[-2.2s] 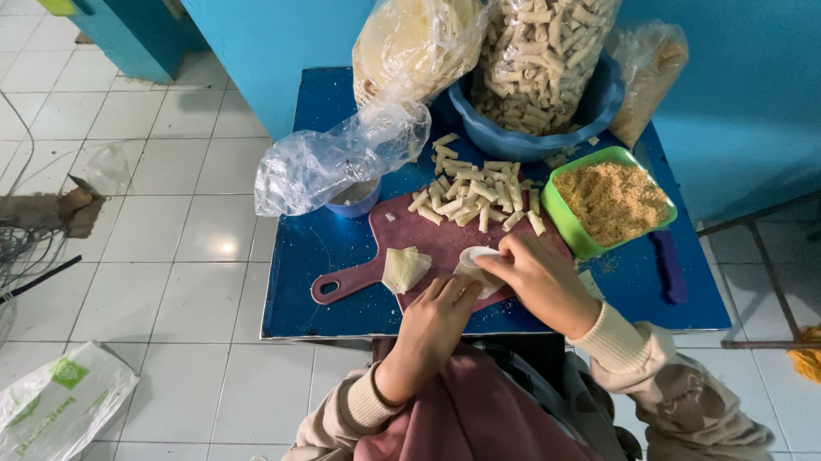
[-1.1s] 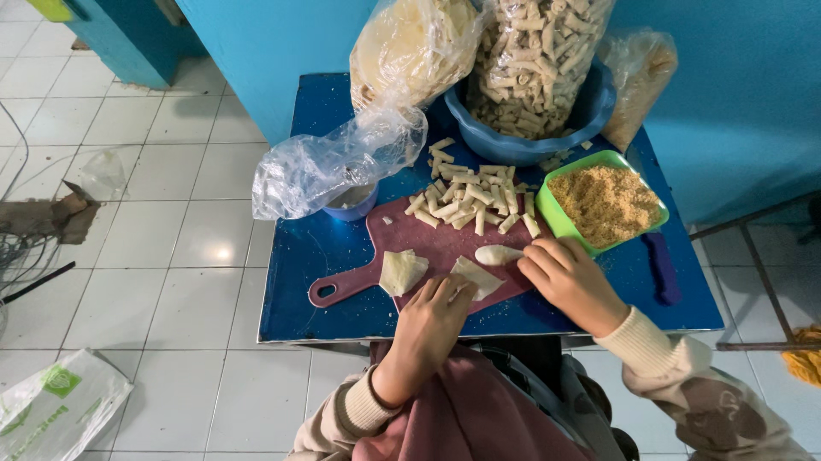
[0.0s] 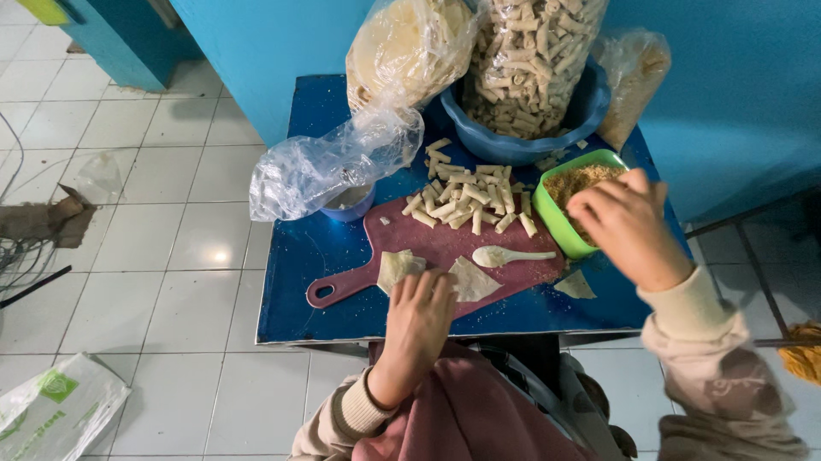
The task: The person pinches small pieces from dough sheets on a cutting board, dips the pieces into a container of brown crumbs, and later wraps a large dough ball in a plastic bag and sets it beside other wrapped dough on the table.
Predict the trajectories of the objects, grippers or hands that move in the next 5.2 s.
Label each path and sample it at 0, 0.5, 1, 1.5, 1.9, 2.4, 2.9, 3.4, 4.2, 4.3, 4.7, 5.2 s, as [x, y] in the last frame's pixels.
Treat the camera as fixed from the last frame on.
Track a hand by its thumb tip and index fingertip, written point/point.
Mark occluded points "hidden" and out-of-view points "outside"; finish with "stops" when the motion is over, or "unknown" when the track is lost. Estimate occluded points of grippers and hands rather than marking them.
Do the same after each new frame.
thin triangular dough sheet: [473, 280] [460, 278] [463, 279] [466, 280] [468, 277] [465, 278] [464, 274] [463, 277] [460, 274] [462, 271] [462, 271] [452, 267]
left hand: [452, 296]/[450, 279] [448, 294]/[433, 289] [454, 293]/[439, 286] [453, 289]/[444, 278] [464, 293]/[458, 275] [454, 296]/[457, 273] [455, 303]/[457, 288] [458, 290]/[453, 280] [460, 288]/[455, 273] [459, 288]/[457, 281] [455, 293]/[458, 276] [430, 279]/[427, 244]
right hand: [574, 217]/[578, 213] [476, 295]/[469, 278] [480, 283]/[486, 273] [484, 290]/[494, 279] [486, 289]/[491, 270] [481, 294]/[477, 278] [476, 304]/[471, 286] [472, 291]/[471, 280] [480, 294]/[472, 274] [481, 292]/[475, 273] [478, 292]/[472, 275] [457, 279]/[456, 246]

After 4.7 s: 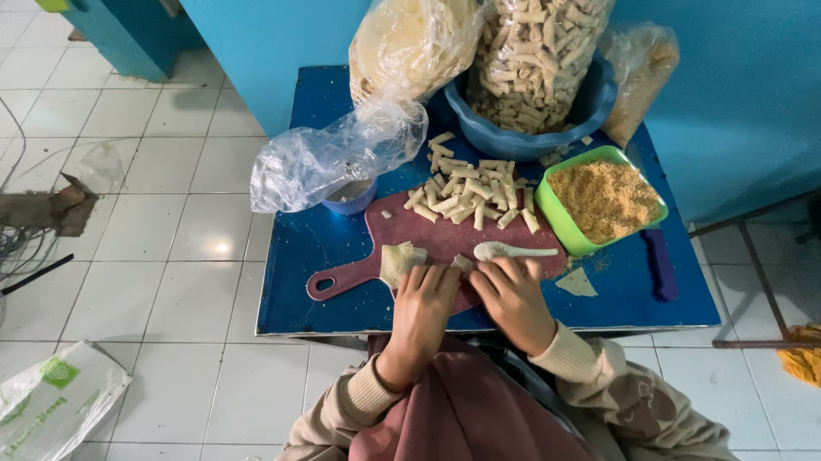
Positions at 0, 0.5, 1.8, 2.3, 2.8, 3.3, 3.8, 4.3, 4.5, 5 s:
white plastic spoon: [507, 251] [507, 251] [505, 253] [490, 244] [485, 251] [502, 245] stops
thin triangular dough sheet: hidden hidden [392, 227] [479, 275] [472, 279] [476, 278] [478, 277] [479, 278] [479, 278] [467, 277]
left hand: [455, 289]/[459, 271] [430, 273]/[428, 239] [383, 248]/[379, 239] [459, 298]/[466, 277] [459, 290]/[448, 274] [466, 289]/[447, 283] [461, 280]/[450, 264] [467, 279]/[451, 278] [469, 278]/[452, 271] [457, 280]/[448, 270]
right hand: [478, 288]/[473, 270] [457, 274]/[457, 241] [527, 259]/[519, 237] [518, 266]/[494, 250] [500, 274]/[490, 264] [527, 270]/[518, 257] [587, 225]/[587, 206] [585, 215]/[589, 217] [593, 213]/[599, 217] [473, 283]/[474, 268]

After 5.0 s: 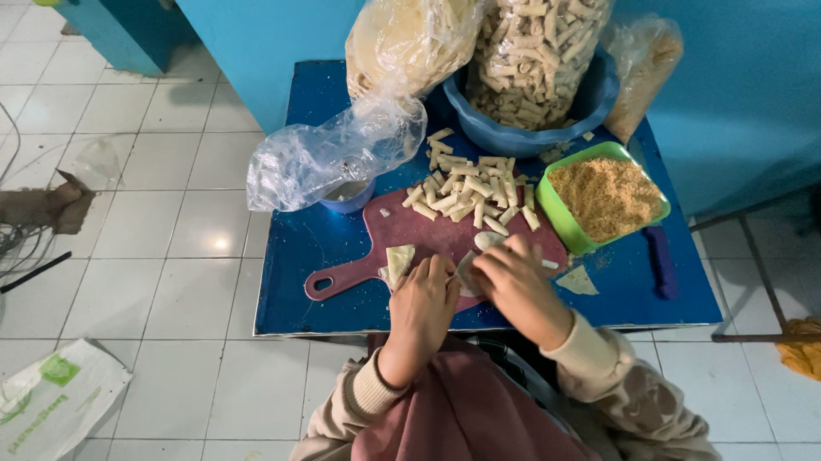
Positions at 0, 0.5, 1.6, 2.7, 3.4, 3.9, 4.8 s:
left hand: [457, 278]/[448, 267] [465, 290]/[449, 264] [471, 287]/[471, 275] [465, 293]/[464, 283] [469, 275]/[466, 257] [470, 283]/[466, 275] [445, 271]/[445, 239]
right hand: [473, 280]/[474, 265] [472, 285]/[470, 273] [482, 292]/[491, 267] [478, 296]/[477, 280] [484, 289]/[479, 272] [489, 289]/[488, 273] [479, 274]/[470, 244]

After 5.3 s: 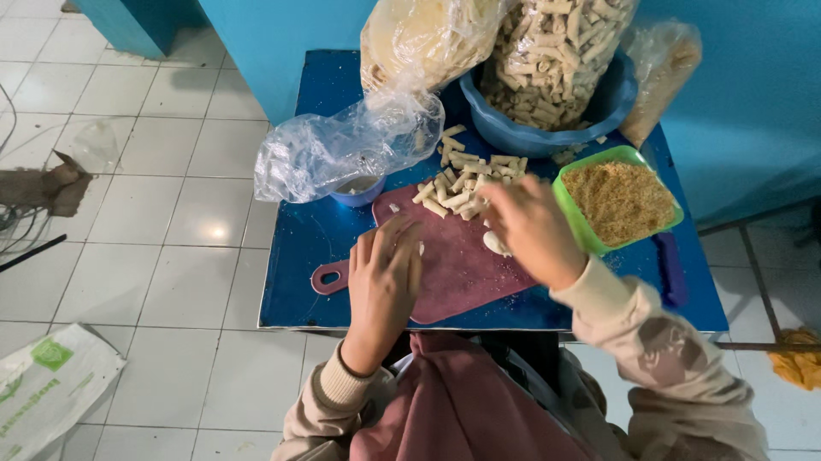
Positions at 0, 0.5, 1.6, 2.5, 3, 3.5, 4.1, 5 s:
thin triangular dough sheet: hidden hidden hidden hidden [464, 267] [446, 262] [462, 268] [472, 269]
small stack of dough sheets: [418, 250] [411, 256] [423, 255] [442, 257] [454, 264] [423, 250] stops
left hand: [416, 252]/[418, 225] [410, 258]/[399, 251] [415, 263]/[413, 257] [423, 246]/[421, 240] [449, 269]/[445, 261] [413, 255]/[406, 249] [400, 250]/[397, 250] [422, 264]/[416, 253]
right hand: [489, 215]/[485, 198] [508, 210]/[509, 198] [446, 277]/[436, 262] [458, 267]/[460, 242] [469, 255]/[480, 240] [455, 268]/[463, 263] [489, 278]/[481, 269] [489, 298]/[456, 274]

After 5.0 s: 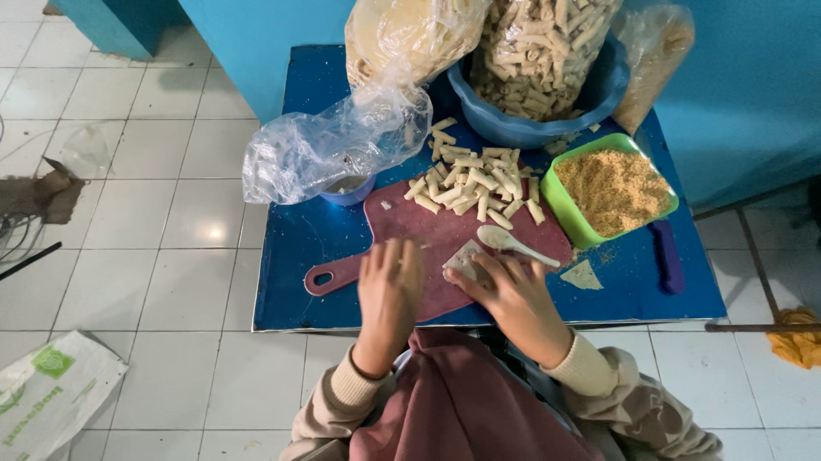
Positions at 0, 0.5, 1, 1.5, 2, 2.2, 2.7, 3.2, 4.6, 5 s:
white plastic spoon: [509, 243] [507, 241] [495, 247] [490, 247] [499, 239] [491, 241] [507, 238] stops
left hand: [418, 260]/[412, 249] [467, 303]/[477, 266] [470, 306]/[482, 270] [470, 305]/[482, 270] [469, 305]/[481, 270] [467, 308]/[481, 272] [468, 308]/[482, 271] [467, 304]/[482, 273] [464, 286]/[444, 271] [470, 282]/[455, 268]
right hand: [486, 291]/[453, 269] [519, 255]/[516, 227] [514, 267]/[485, 254] [517, 266]/[484, 248] [515, 262]/[492, 243] [504, 264]/[482, 245] [538, 267]/[528, 252] [588, 223]/[576, 203] [475, 282]/[471, 265] [498, 273]/[501, 259]

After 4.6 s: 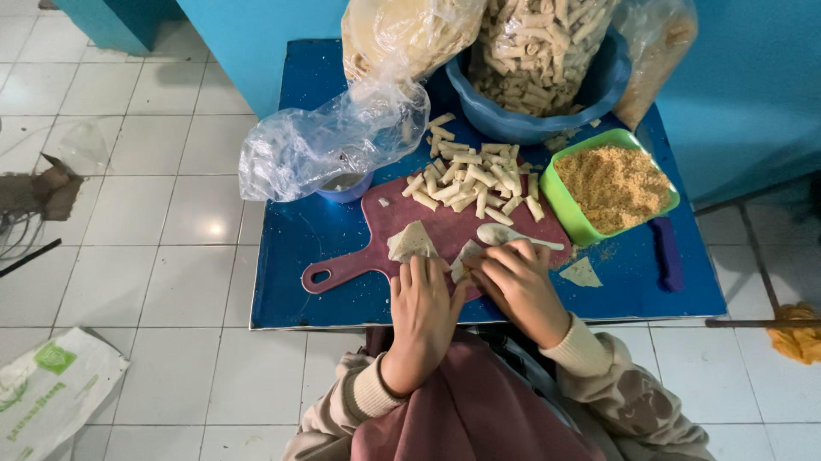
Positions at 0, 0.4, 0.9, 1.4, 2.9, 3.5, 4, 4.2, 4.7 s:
left hand: [464, 283]/[444, 267] [469, 279]/[454, 265] [462, 284]/[470, 267] [471, 275]/[467, 260] [472, 270]/[464, 264] [472, 265]/[465, 246] [468, 269]/[464, 259] [467, 273]/[466, 266] [465, 277]/[468, 261]
right hand: [474, 279]/[470, 262] [497, 269]/[500, 255] [498, 273]/[503, 260] [489, 276]/[487, 261] stops

